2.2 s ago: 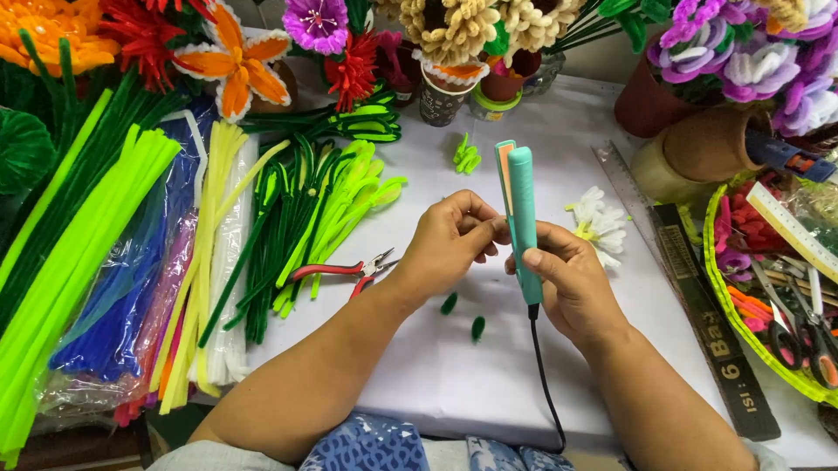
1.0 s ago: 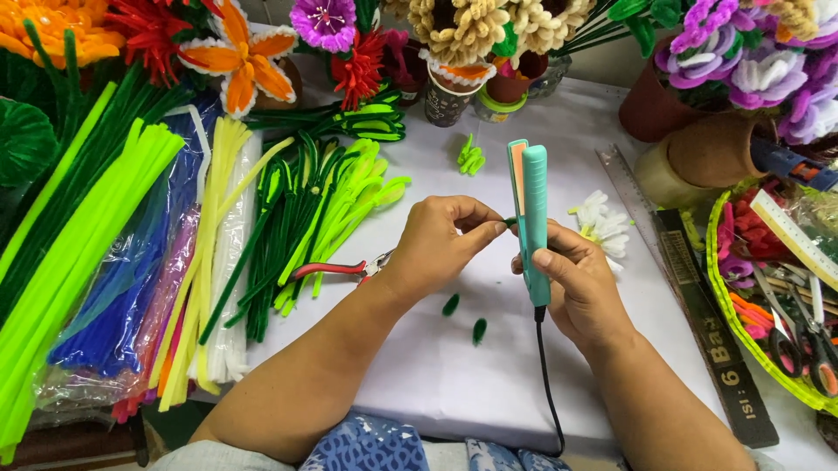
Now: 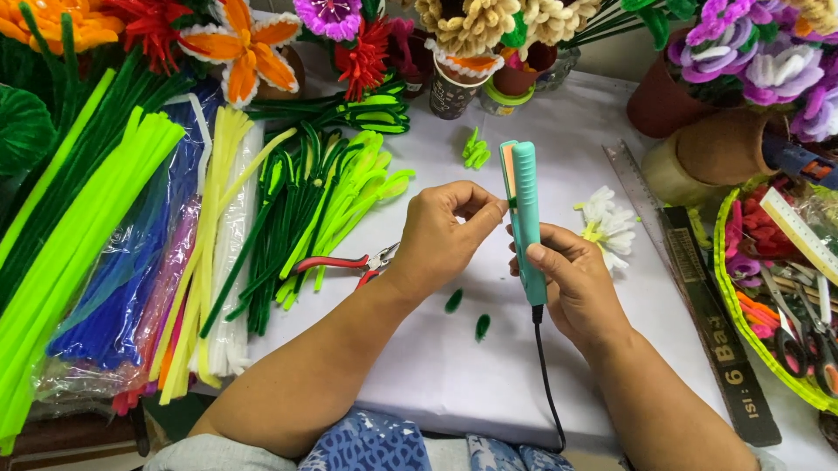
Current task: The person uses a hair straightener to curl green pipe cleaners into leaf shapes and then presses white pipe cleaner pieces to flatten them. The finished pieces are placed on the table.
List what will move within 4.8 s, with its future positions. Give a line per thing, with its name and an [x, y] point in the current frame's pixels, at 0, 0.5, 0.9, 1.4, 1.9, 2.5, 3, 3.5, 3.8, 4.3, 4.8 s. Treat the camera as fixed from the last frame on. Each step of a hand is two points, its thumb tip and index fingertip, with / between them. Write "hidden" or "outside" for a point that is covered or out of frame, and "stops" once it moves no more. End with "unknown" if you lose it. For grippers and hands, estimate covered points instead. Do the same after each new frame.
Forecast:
right hand: [529, 245]/[518, 228] [524, 247]/[514, 232] [524, 245]/[520, 233] [524, 247]/[520, 234] [526, 249]/[523, 237] [529, 248]/[522, 234] [533, 247]/[527, 236] [532, 249]/[526, 238] [532, 250]/[525, 237] [537, 248]/[527, 233] [528, 256]/[521, 245]

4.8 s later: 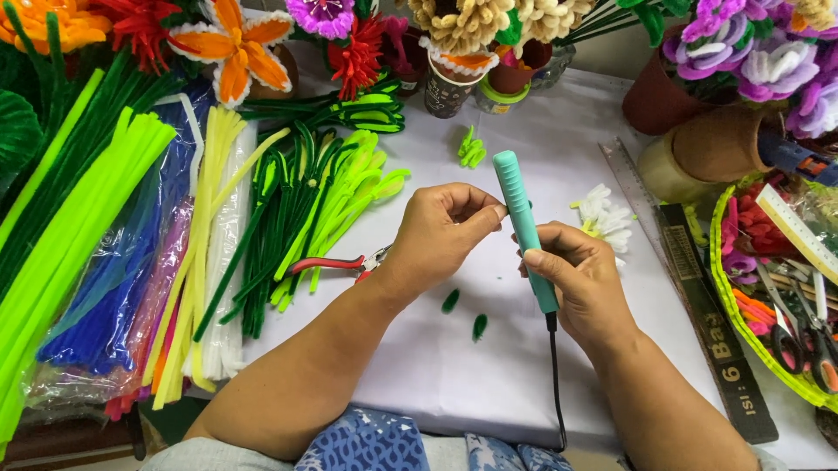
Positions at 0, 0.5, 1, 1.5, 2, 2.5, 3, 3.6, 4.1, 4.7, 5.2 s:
teal hair straightener: [525, 230] [523, 229] [527, 234] [529, 227] [543, 212] [553, 205] [549, 208] [547, 209] [532, 218] [524, 222] [515, 228]
dark green pipe cleaner leaf: [517, 207] [514, 204] [511, 196] [501, 188] [470, 175] [453, 203] [454, 203] hidden hidden hidden hidden
dark green pipe cleaner leaf: hidden hidden hidden [432, 273] [432, 273] [432, 273] [435, 267] [481, 209] [486, 183] [506, 201] [505, 204]
left hand: [500, 211]/[504, 215] [497, 206]/[501, 210] [495, 201]/[497, 204] [487, 193]/[490, 196] [452, 180]/[456, 183] [432, 191]/[442, 191] [424, 272]/[433, 259] [476, 219]/[491, 204] [477, 178]/[475, 172] [497, 207]/[491, 193] [486, 212]/[471, 185]
right hand: [524, 255]/[518, 244] [525, 255]/[517, 243] [526, 259]/[519, 249] [530, 254]/[522, 245] [542, 237]/[535, 224] [548, 228]/[544, 216] [545, 231]/[540, 216] [545, 232]/[539, 218] [530, 242]/[527, 228] [525, 246]/[516, 234] [515, 251]/[509, 239]

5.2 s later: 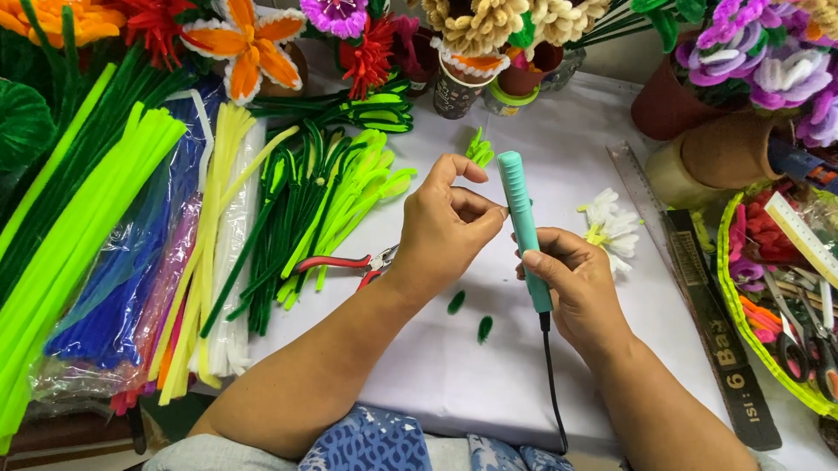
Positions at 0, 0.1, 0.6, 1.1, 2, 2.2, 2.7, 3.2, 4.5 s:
teal hair straightener: [524, 230] [523, 231] [531, 231] [534, 231] [532, 234] [532, 234] [532, 234] [532, 234] [541, 229]
left hand: [495, 214]/[481, 187] [495, 215]/[479, 185] [495, 191]/[494, 187] [506, 210]/[512, 213] [506, 214]/[504, 221] [506, 215]/[506, 222] [507, 214]/[507, 221] [507, 217]/[511, 222] [500, 211]/[506, 220]

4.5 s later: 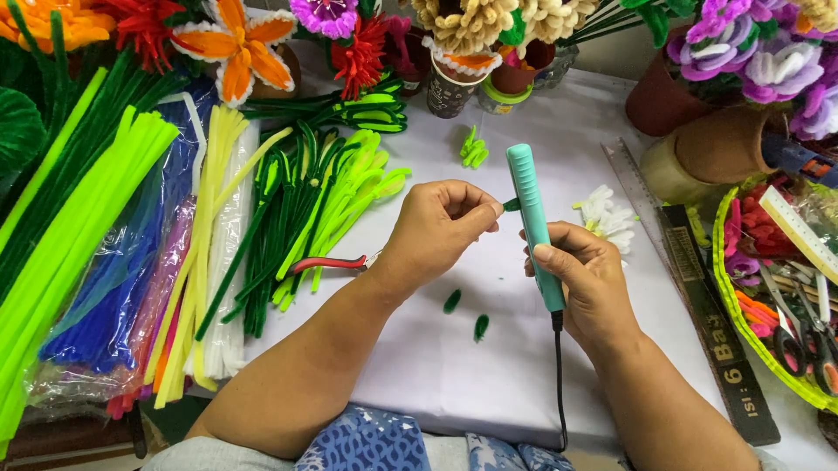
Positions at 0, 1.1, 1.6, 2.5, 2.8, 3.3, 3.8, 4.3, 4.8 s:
teal hair straightener: [536, 226] [538, 228] [538, 228] [528, 230] [522, 234] [526, 235] [527, 236] [562, 199] [562, 200]
dark green pipe cleaner leaf: [512, 205] [514, 205] [514, 206] [509, 203] [516, 202] [520, 203] [521, 204] [458, 208] [458, 210]
left hand: [493, 209]/[500, 218] [497, 210]/[504, 217] [498, 213]/[503, 219] [497, 208]/[502, 212] [497, 208]/[499, 211] [499, 212]/[502, 215] [500, 211]/[503, 214] [436, 203]/[440, 210] [455, 242]/[451, 240]
right hand: [535, 250]/[527, 239] [537, 250]/[529, 239] [538, 251]/[530, 242] [529, 256]/[517, 242] [524, 258]/[515, 246] [528, 259]/[521, 248] [527, 261]/[521, 249] [554, 221]/[553, 211] [555, 222]/[553, 211]

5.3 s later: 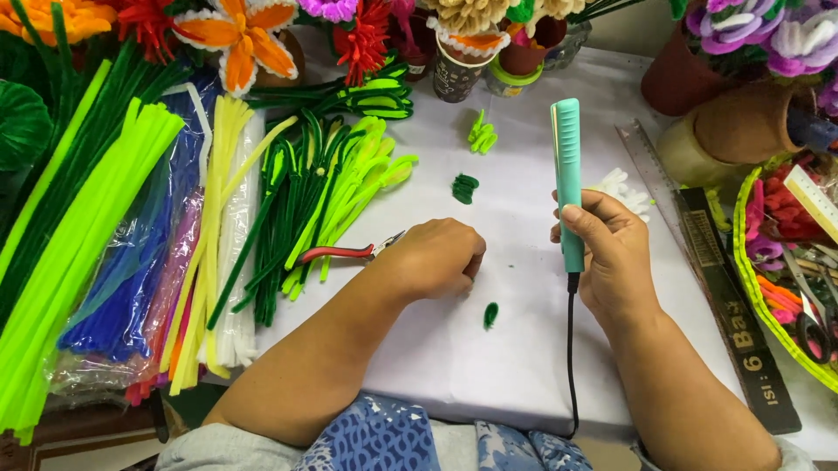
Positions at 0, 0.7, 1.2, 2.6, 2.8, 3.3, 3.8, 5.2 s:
teal hair straightener: [568, 186] [567, 189] [534, 212] stops
dark green pipe cleaner leaf: [478, 259] [512, 205] [512, 177] [526, 182] [524, 182] [528, 187] [529, 187] [520, 186]
left hand: [461, 284]/[468, 278] [508, 193]/[506, 190] [503, 178]/[499, 180] [513, 190]/[511, 193] [508, 189]/[509, 194] [506, 194]/[508, 199] [511, 194]/[510, 196] [504, 192]/[506, 196]
right hand: [562, 209]/[560, 199] [562, 212]/[560, 202] [532, 237]/[526, 222] stops

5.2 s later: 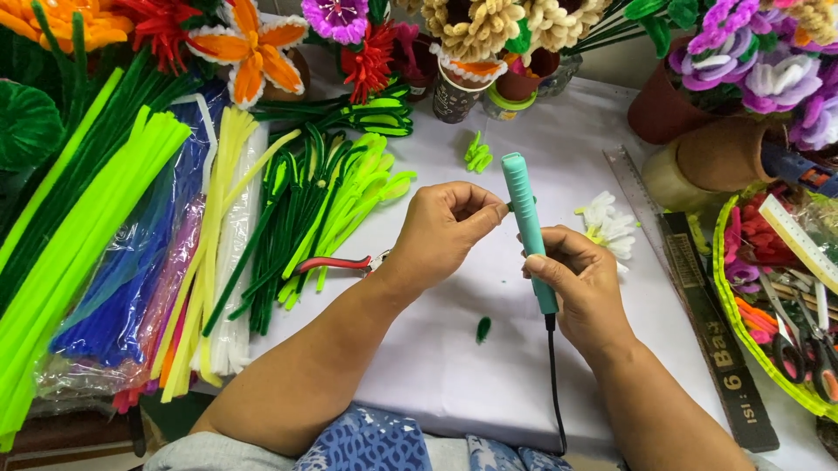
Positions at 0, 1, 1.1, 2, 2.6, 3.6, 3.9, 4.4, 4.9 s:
teal hair straightener: [529, 232] [535, 235] [534, 235] [531, 237] [535, 229] [568, 203] [568, 204] [571, 203] [556, 210]
dark green pipe cleaner leaf: [517, 204] [514, 205] [513, 205] [520, 205] [500, 188] [458, 214] [458, 214] [458, 214] hidden
dark green pipe cleaner leaf: [483, 328] [483, 328] [483, 328] [483, 328] [483, 328] [483, 328] [496, 324] [515, 311] [517, 215]
left hand: [501, 209]/[503, 214] [506, 210]/[507, 213] [505, 210]/[507, 213] [503, 212]/[505, 215] [484, 195]/[487, 197] [483, 334]/[488, 299] [482, 333]/[490, 314] [502, 308]/[503, 303] [504, 223]/[505, 221]
right hand: [524, 259]/[522, 244] [533, 258]/[529, 247] [533, 257]/[528, 245] [530, 259]/[525, 249] [536, 254]/[530, 241] [564, 222]/[560, 216] [564, 222]/[560, 218] [567, 222]/[563, 216] [553, 237]/[544, 217]

